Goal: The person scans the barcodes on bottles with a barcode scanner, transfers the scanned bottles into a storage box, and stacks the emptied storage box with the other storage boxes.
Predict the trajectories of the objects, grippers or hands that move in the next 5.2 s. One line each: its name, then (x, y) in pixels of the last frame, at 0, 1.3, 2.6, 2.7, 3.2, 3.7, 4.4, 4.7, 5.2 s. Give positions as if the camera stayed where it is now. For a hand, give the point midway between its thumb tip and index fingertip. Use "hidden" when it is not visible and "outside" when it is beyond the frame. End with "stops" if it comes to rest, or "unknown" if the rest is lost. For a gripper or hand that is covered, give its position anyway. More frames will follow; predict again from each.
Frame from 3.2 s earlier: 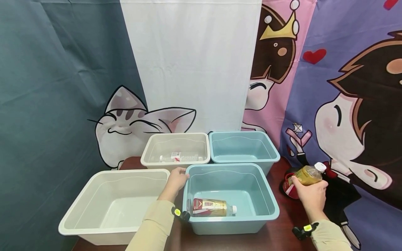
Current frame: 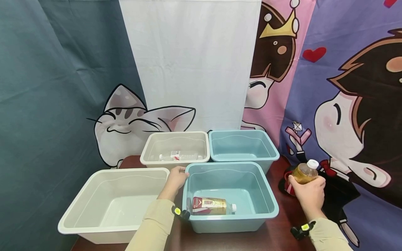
tea bottle with red and gold label: (302, 176) (301, 155) (280, 132) (277, 131) (261, 132) (244, 142) (238, 156) stops
right hand: (305, 179) (305, 156) (282, 132) (280, 132) (262, 134) (247, 142) (243, 149) (243, 150) (233, 151)

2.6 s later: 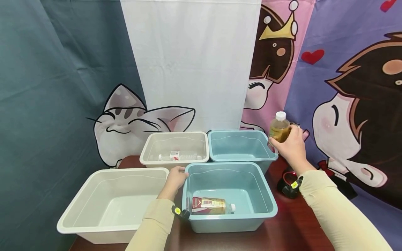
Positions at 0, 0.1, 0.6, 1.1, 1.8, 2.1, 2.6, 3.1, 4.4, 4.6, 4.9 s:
tea bottle with red and gold label: (280, 132) (277, 131) (261, 132) (244, 142) (240, 156) stops
right hand: (281, 133) (279, 132) (261, 135) (247, 143) (242, 150) (242, 150) (232, 151) (216, 164) (206, 198) (204, 202) (204, 205)

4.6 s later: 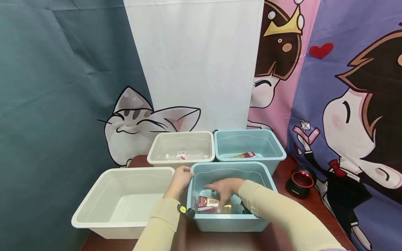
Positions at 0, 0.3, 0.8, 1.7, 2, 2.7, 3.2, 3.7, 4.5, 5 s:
tea bottle with red and gold label: (216, 205) (216, 205) (218, 202) (224, 186) (223, 182) (223, 174) (225, 169) (225, 166) (222, 170) (221, 170)
left hand: (191, 173) (192, 172) (192, 172) (190, 173) (190, 171) (190, 163) (201, 158) (213, 160) (217, 163) (216, 163)
right hand: (209, 201) (209, 204) (215, 206) (220, 189) (221, 185) (220, 175) (223, 168) (225, 164) (222, 167) (221, 166)

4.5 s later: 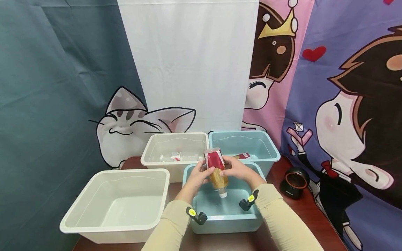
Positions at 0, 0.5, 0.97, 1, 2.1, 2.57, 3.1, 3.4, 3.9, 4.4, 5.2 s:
tea bottle with red and gold label: (217, 172) (216, 171) (216, 175) (216, 175) (219, 171) (221, 164) (223, 166) (223, 168) (224, 165) (222, 157) (213, 160)
left hand: (212, 164) (211, 164) (213, 167) (213, 167) (216, 171) (217, 173) (216, 174) (216, 176) (214, 171) (208, 165) (207, 163)
right hand: (217, 168) (216, 168) (220, 160) (220, 160) (225, 155) (231, 150) (232, 148) (232, 150) (232, 152) (236, 148) (228, 154)

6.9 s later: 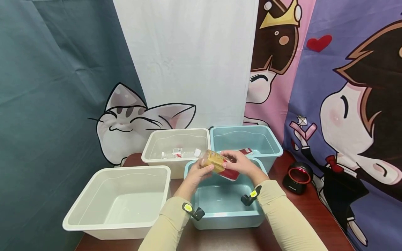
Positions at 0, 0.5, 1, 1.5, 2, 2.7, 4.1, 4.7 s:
tea bottle with red and gold label: (218, 165) (219, 164) (218, 166) (214, 167) (212, 168) (215, 166) (220, 166) (232, 153)
left hand: (211, 162) (211, 161) (210, 160) (207, 161) (205, 159) (206, 158) (204, 158) (195, 157)
right hand: (220, 161) (221, 160) (220, 163) (217, 162) (214, 169) (216, 169) (219, 161) (232, 150)

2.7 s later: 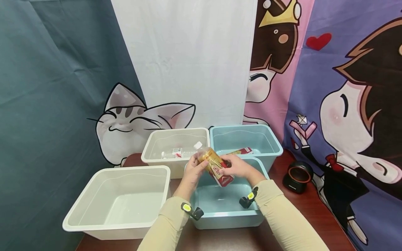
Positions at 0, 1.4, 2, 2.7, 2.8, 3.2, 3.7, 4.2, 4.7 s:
tea bottle with red and gold label: (215, 166) (220, 165) (232, 153) (259, 144) (265, 143) (285, 145) (299, 156) (306, 165) (309, 171)
left hand: (205, 157) (204, 157) (195, 157) (187, 163) (186, 165) (185, 169) stops
right hand: (215, 168) (218, 160) (232, 149) (261, 140) (267, 139) (287, 141) (300, 151) (312, 163) (314, 169)

